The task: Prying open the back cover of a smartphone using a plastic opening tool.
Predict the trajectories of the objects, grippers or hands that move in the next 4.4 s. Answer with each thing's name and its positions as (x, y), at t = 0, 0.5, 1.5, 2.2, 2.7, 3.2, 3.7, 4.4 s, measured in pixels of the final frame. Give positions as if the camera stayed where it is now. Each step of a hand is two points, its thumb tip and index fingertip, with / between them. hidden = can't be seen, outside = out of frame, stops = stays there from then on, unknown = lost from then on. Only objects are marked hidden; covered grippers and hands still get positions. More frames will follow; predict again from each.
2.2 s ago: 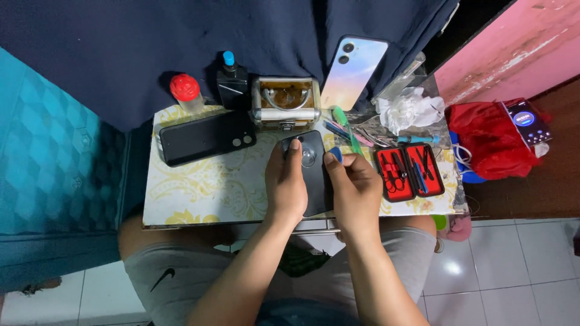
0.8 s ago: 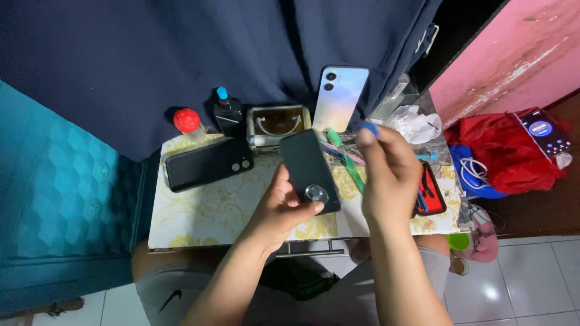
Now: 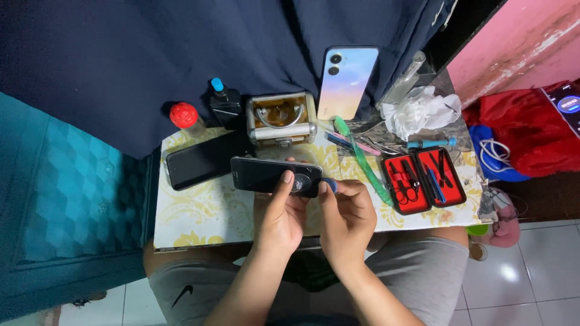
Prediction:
black smartphone with suction cup: (276, 177) (274, 176) (283, 177) (281, 175) (278, 172) (277, 159) (279, 161) (282, 162)
blue plastic opening pick: (329, 185) (328, 182) (343, 172) (335, 184) (333, 187) (327, 182) stops
left hand: (291, 175)/(289, 162) (294, 174)/(287, 162) (309, 179)/(292, 165) (308, 182)/(284, 161) (306, 179)/(283, 160) (303, 170)/(279, 151) (303, 170)/(278, 148) (306, 172)/(284, 157)
right hand: (322, 186)/(329, 187) (322, 183)/(325, 185) (339, 171)/(343, 175) (333, 192)/(340, 185) (331, 192)/(338, 187) (323, 187)/(329, 184) stops

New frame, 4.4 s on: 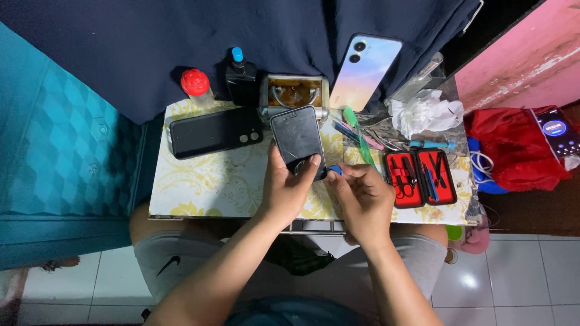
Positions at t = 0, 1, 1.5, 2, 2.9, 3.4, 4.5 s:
black smartphone with suction cup: (299, 145) (309, 148) (312, 150) (296, 141) (295, 142) (297, 143) (299, 147)
blue plastic opening pick: (334, 170) (340, 159) (341, 143) (338, 170) (327, 187) (328, 186) (342, 177)
left hand: (322, 157)/(301, 141) (336, 159)/(310, 139) (337, 163)/(313, 140) (326, 148)/(298, 130) (321, 152)/(293, 132) (327, 153)/(301, 133) (331, 158)/(305, 137)
right hand: (333, 178)/(340, 174) (338, 164)/(347, 159) (338, 147)/(348, 145) (337, 176)/(343, 172) (334, 183)/(339, 186) (335, 183)/(340, 188) (339, 181)/(345, 177)

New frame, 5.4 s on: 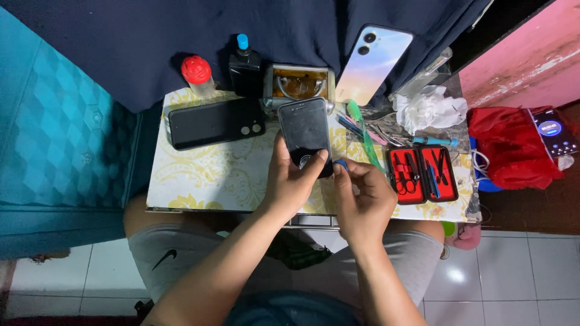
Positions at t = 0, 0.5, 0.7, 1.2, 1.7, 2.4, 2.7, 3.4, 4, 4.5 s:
blue plastic opening pick: (341, 165) (341, 161) (344, 158) (344, 158) (342, 157) (345, 151) (345, 149) (346, 145) (346, 150) (348, 142)
left hand: (324, 149)/(306, 126) (333, 154)/(312, 130) (332, 156)/(309, 128) (337, 160)/(312, 130) (335, 156)/(311, 128) (332, 155)/(313, 129) (335, 159)/(316, 133) (328, 154)/(313, 133) (333, 163)/(315, 136) (336, 162)/(319, 138)
right hand: (340, 168)/(344, 167) (339, 164)/(343, 163) (343, 161)/(344, 160) (342, 159)/(343, 161) (339, 158)/(342, 159) (345, 152)/(346, 153) (342, 149)/(344, 149) (347, 145)/(348, 142) (343, 151)/(346, 152) (344, 142)/(350, 142)

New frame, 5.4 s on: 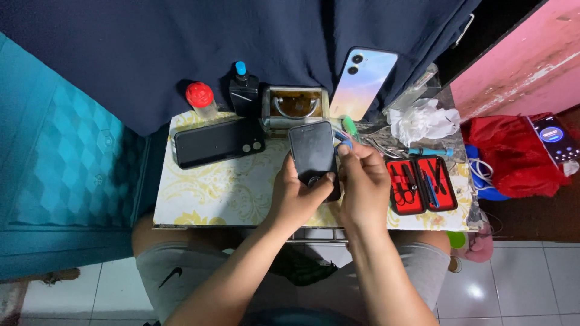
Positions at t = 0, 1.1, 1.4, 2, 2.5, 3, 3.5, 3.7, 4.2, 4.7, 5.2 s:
black smartphone with suction cup: (314, 162) (338, 182) (342, 190) (318, 181) (314, 186) (310, 188) (313, 190) (310, 188) stops
left hand: (333, 179)/(319, 159) (289, 166)/(340, 179) (273, 170)/(353, 172) (293, 161)/(322, 154) (308, 169)/(321, 143) (285, 161)/(318, 144) stops
right hand: (342, 148)/(345, 145) (371, 148)/(367, 156) (359, 153)/(355, 160) (322, 175)/(326, 171) (320, 180)/(327, 176) (309, 187)/(323, 177) (314, 180)/(324, 182) (308, 175)/(322, 180) (305, 173)/(320, 180) stops

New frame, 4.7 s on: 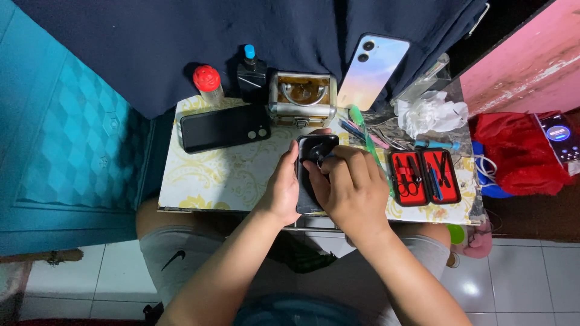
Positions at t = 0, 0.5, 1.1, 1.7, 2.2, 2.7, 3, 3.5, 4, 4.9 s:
black smartphone with suction cup: (314, 174) (314, 174) (329, 169) (341, 171) (338, 174) (334, 176) (335, 178) (333, 177) (333, 175) (321, 164)
blue plastic opening pick: hidden hidden (346, 173) (357, 177) (376, 167) (366, 167) (361, 166) (359, 167) (357, 161) (348, 147)
left hand: (292, 142)/(327, 129) (291, 143)/(326, 130) (318, 166)/(345, 143) (337, 180)/(358, 153) (335, 188)/(357, 157) (331, 194)/(352, 159) (332, 191)/(350, 159) (329, 190)/(347, 157) (325, 191)/(343, 155) (298, 174)/(321, 135)
right hand: (310, 159)/(328, 169) (309, 157)/(327, 169) (324, 176)/(342, 182) (337, 180)/(349, 181) (377, 168)/(382, 163) (375, 161)/(366, 161) (369, 169)/(361, 159) (365, 167)/(364, 162) (365, 165)/(356, 154) (357, 147)/(349, 134)

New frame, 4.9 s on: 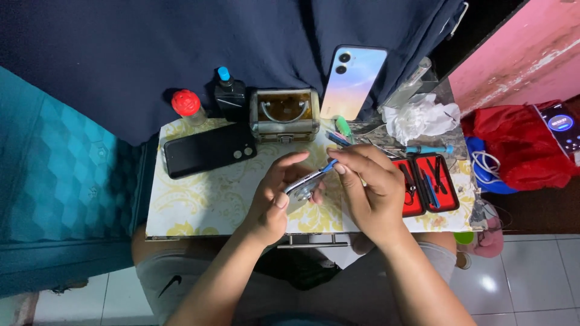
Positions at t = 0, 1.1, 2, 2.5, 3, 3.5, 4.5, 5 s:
black smartphone with suction cup: (304, 184) (304, 183) (304, 182) (299, 179) (276, 180) (280, 191) stops
blue plastic opening pick: (329, 166) (332, 165) (333, 165) (333, 164) (313, 168) (302, 170) stops
left hand: (279, 197)/(305, 152) (277, 194)/(315, 165) (277, 190)/(316, 165) (321, 189)/(309, 171) (285, 162)/(251, 131) (288, 175)/(267, 149) (286, 170)/(264, 150) (285, 169)/(263, 150)
right hand: (338, 165)/(329, 152) (339, 164)/(330, 150) (336, 170)/(329, 159) (336, 166)/(336, 159) (314, 173)/(317, 164) (302, 176)/(308, 164) (304, 176)/(306, 170) (304, 178)/(303, 170)

